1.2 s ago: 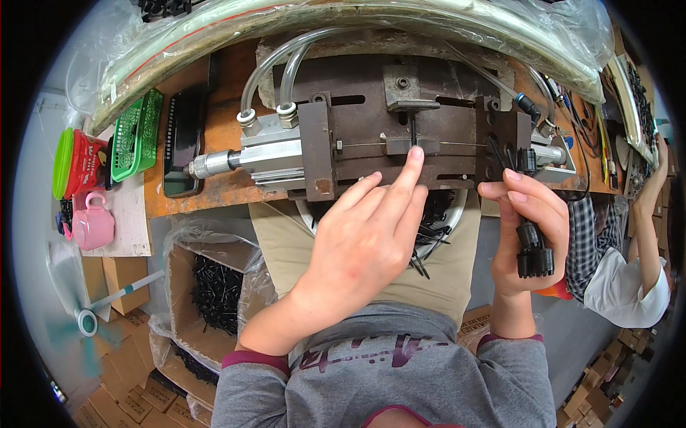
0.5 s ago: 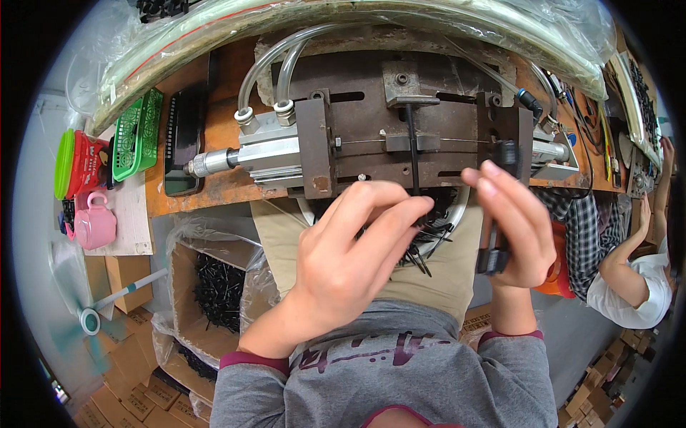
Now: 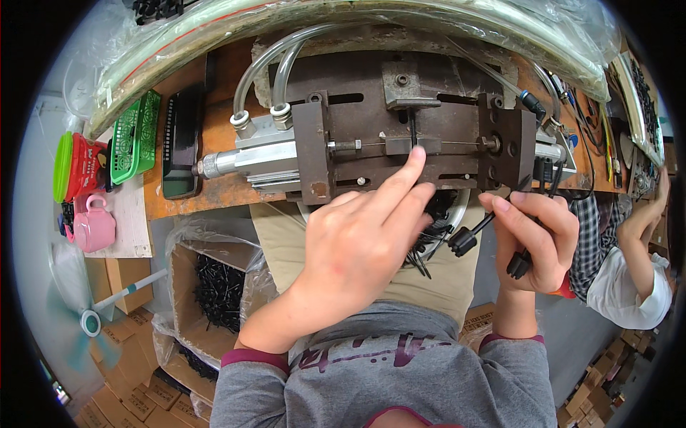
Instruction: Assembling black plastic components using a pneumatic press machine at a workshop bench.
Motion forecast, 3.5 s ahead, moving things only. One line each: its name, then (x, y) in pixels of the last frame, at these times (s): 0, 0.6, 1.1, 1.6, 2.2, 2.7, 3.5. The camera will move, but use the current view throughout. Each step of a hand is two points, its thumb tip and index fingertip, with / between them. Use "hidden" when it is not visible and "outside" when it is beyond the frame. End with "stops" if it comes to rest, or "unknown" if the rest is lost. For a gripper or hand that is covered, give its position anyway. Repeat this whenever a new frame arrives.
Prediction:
black plastic stem with knob: (488, 219) (413, 148) (414, 161) hidden hidden hidden hidden
black plastic stem with knob: (538, 223) (514, 227) (491, 230) (496, 253) (486, 236) (413, 139) hidden
black plastic stem with knob: (541, 190) (523, 198) (505, 205) (491, 218) (518, 183) (552, 170) (413, 146)
left hand: (415, 230)/(425, 196) (407, 217)/(412, 194) (453, 278)/(464, 225) (454, 302)/(482, 265) (440, 296)/(469, 266) (406, 216)/(414, 190) outside
right hand: (482, 214)/(495, 195) (537, 206)/(523, 178) (517, 193)/(483, 213) (513, 199)/(486, 215) (544, 181)/(514, 166) (553, 233)/(550, 156) (423, 218)/(424, 204)

